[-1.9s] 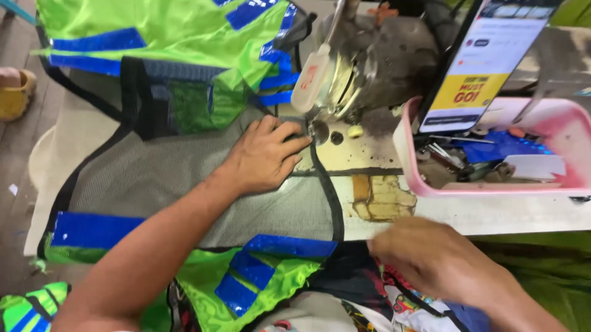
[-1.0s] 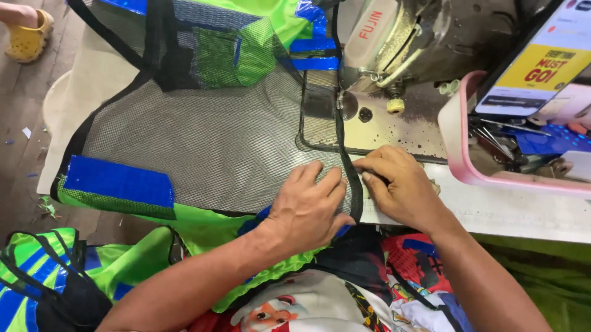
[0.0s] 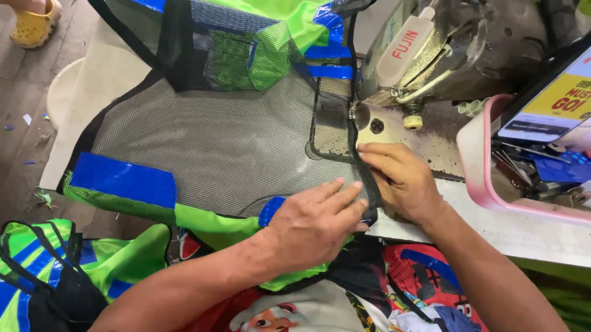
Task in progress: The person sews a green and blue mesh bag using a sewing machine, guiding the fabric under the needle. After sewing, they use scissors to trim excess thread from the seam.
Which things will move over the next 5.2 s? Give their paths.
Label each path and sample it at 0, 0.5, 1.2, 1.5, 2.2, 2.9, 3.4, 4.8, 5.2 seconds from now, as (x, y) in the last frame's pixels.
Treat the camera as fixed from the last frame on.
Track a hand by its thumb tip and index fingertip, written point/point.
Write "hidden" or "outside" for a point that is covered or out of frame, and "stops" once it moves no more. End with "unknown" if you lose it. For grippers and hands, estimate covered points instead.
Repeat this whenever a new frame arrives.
green and blue mesh vest with black trim: (220, 124) (222, 115) (222, 117) (220, 118) (219, 117) (220, 115) (222, 111) (216, 110) (213, 111)
left hand: (364, 221)/(371, 197) (373, 210)/(369, 197) (337, 148)/(341, 132) (337, 147)/(339, 131) (343, 142)/(351, 123) (336, 142)/(346, 126) (334, 144)/(347, 125) (340, 179)/(335, 156) (363, 226)/(351, 180)
right hand: (365, 161)/(354, 157) (358, 157)/(349, 146) (346, 148)/(343, 153) (349, 147)/(345, 153) (347, 147)/(344, 155) (346, 149)/(344, 153) (348, 146)/(344, 152) (352, 150)/(343, 149) (356, 144)/(348, 139)

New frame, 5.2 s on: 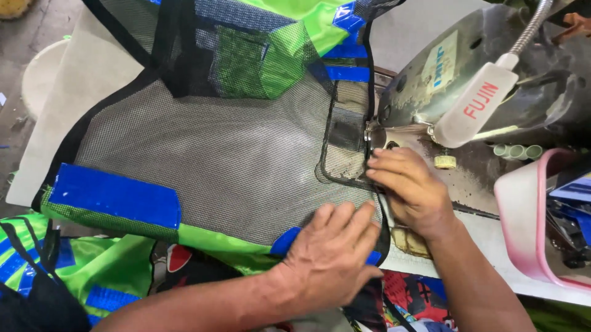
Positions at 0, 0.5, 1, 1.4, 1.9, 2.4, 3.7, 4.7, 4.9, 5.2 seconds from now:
left hand: (382, 274)/(372, 222) (398, 254)/(369, 228) (378, 226)/(370, 232) (377, 226)/(370, 232) (373, 229)/(369, 232) (356, 189)/(362, 153) (349, 173)/(358, 138) (337, 181)/(359, 151) (349, 196)/(363, 160) (350, 194)/(366, 154)
right hand: (379, 180)/(369, 173) (376, 182)/(371, 172) (383, 174)/(380, 165) (376, 187)/(372, 174) (378, 187)/(368, 180) (376, 187)/(368, 180) (371, 180)/(366, 177) (374, 184)/(369, 177) stops

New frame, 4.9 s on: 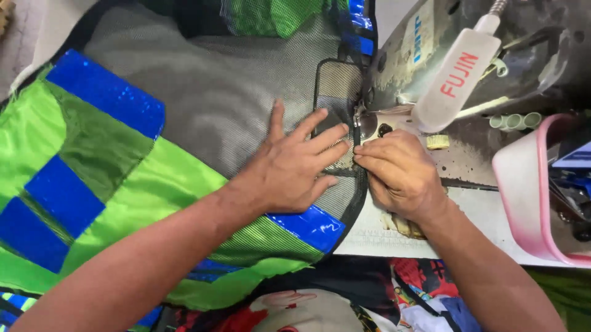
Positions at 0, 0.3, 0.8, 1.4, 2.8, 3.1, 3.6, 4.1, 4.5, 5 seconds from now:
green and blue mesh vest with black trim: (185, 129) (190, 125) (191, 123) (193, 109) (158, 80) (198, 153) (184, 143) (163, 143) (173, 137) (182, 140)
left hand: (337, 181)/(347, 143) (338, 179)/(350, 136) (337, 174)/(350, 133) outside outside outside (242, 244)/(260, 196) (362, 222)/(354, 202) (353, 205)/(350, 203) (351, 204)/(351, 202)
right hand: (365, 161)/(357, 158) (365, 159)/(355, 155) (369, 158)/(359, 153) (376, 163)/(359, 149) (369, 160)/(356, 153) (373, 163)/(363, 149) (379, 165)/(360, 166) (366, 193)/(361, 195) (363, 194)/(366, 189) (362, 180)/(363, 179)

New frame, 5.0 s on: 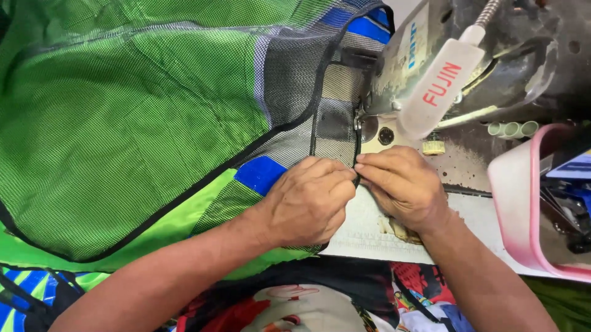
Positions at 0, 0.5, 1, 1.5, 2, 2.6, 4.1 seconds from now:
green and blue mesh vest with black trim: (180, 129) (186, 128) (188, 127) (189, 127) (193, 129) (198, 123) (193, 121)
left hand: (344, 196)/(345, 195) (343, 190)/(341, 191) (340, 184)/(345, 185) (342, 185)/(341, 187) (333, 171)/(349, 145) (335, 172)/(352, 142) (335, 154)/(353, 129)
right hand: (356, 173)/(357, 172) (355, 167)/(353, 172) (353, 162)/(353, 163) (353, 158)/(351, 163) (352, 168)/(352, 166) (357, 167)/(352, 160) (357, 161)/(349, 156)

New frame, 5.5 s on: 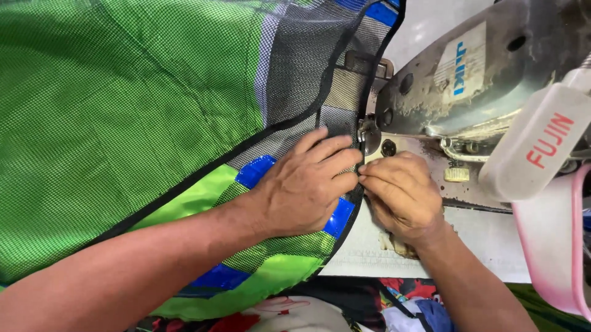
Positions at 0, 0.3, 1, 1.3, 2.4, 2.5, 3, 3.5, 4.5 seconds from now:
green and blue mesh vest with black trim: (175, 136) (183, 135) (189, 125) (176, 132) (177, 127) (178, 124) (182, 118) stops
left hand: (339, 186)/(356, 181) (335, 189)/(348, 164) (332, 186)/(348, 163) (328, 176)/(348, 157) (348, 186)/(335, 196) (345, 179)/(336, 193) (343, 175)/(338, 190) (352, 178)/(334, 191) (342, 193)/(356, 152)
right hand: (358, 181)/(360, 185) (367, 181)/(360, 182) (366, 183)/(361, 178) (364, 179)/(359, 175) (360, 170)/(367, 164) (359, 170)/(364, 165) (352, 172)/(355, 168) (352, 177)/(351, 174) (356, 183)/(352, 179)

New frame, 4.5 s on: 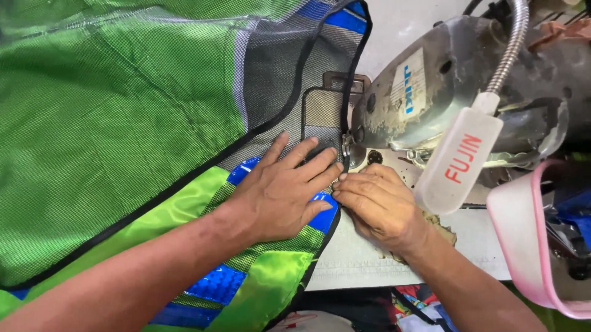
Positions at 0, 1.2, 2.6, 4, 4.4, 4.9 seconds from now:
green and blue mesh vest with black trim: (171, 152) (167, 163) (168, 155) (164, 173) (179, 180) (191, 198)
left hand: (330, 207)/(339, 166) (328, 222)/(322, 220) (327, 206)/(323, 220) (300, 288)/(316, 254) (261, 301)/(295, 281) (346, 325)/(352, 290)
right hand: (338, 197)/(334, 194) (349, 180)/(338, 181) (335, 192)/(337, 203) (364, 213)/(357, 194) (386, 247)/(386, 234) outside/(355, 302)

